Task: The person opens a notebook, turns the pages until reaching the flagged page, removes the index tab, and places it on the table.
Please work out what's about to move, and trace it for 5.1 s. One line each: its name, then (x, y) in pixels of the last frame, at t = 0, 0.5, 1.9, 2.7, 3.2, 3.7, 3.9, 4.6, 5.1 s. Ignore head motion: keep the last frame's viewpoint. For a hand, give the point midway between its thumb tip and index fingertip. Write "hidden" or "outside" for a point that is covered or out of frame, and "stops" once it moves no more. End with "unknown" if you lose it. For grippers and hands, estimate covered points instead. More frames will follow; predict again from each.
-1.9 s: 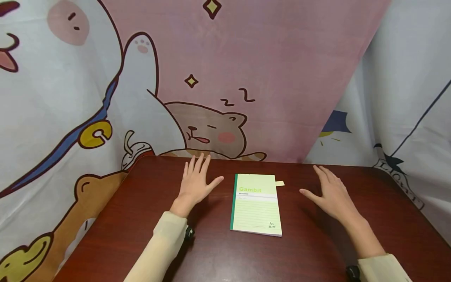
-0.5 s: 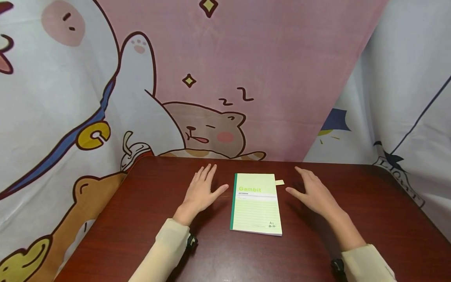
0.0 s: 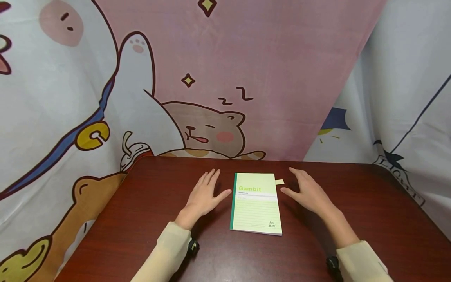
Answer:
left hand: (229, 180) (234, 186) (239, 201) (240, 205) (241, 205) (243, 207) (243, 207) (244, 207) (247, 203)
right hand: (292, 179) (288, 179) (278, 180) (276, 182) (277, 179) (280, 171) (279, 170) (272, 169) (268, 168)

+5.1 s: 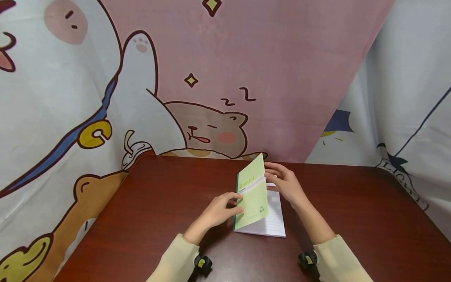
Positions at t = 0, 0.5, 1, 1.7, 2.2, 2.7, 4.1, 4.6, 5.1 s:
light green notebook: (257, 201) (257, 202) (256, 202) (255, 202) (255, 203) (254, 203) (244, 202) (240, 201) (237, 201)
left hand: (248, 204) (253, 197) (254, 187) (249, 184) (246, 184) (243, 183) (215, 184) (205, 187) (200, 192)
right hand: (270, 169) (265, 168) (258, 168) (255, 168) (259, 168) (263, 167) (272, 170) (278, 171) (282, 171)

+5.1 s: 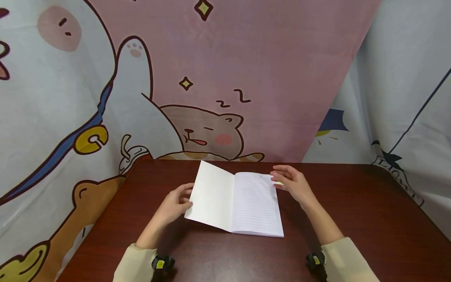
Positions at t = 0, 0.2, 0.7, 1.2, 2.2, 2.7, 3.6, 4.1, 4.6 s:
light green notebook: (235, 202) (234, 202) (237, 202) (243, 203) stops
left hand: (198, 194) (196, 197) (199, 204) (205, 207) stops
right hand: (279, 171) (280, 172) (283, 175) (285, 178) (287, 182) (286, 179) (288, 173) (286, 172) (282, 171)

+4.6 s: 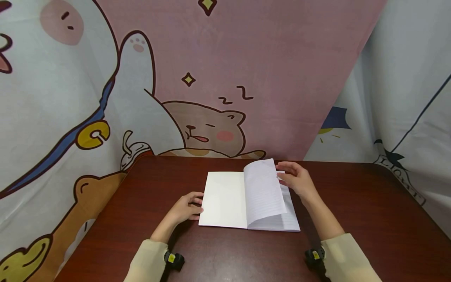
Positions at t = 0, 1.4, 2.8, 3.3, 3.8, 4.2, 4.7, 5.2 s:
right hand: (284, 169) (270, 171) (286, 166) (291, 167) (296, 170) (297, 173) (294, 181) (292, 186)

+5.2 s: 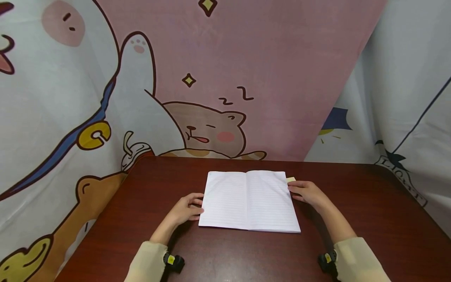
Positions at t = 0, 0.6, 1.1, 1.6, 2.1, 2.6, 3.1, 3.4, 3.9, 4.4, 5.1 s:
right hand: (293, 187) (293, 187) (292, 186) (292, 183) (291, 180) (291, 178) (289, 177) (289, 175) (286, 173) (284, 171) (279, 172)

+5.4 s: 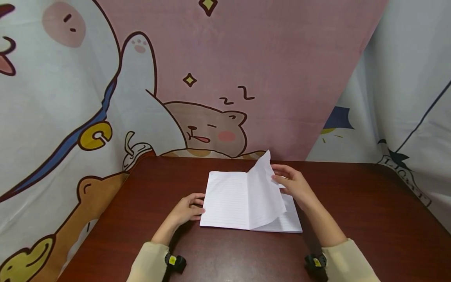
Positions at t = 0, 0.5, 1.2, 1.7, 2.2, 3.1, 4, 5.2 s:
right hand: (277, 171) (268, 171) (256, 185) (254, 193) (252, 199) (248, 201) (252, 195) (272, 187)

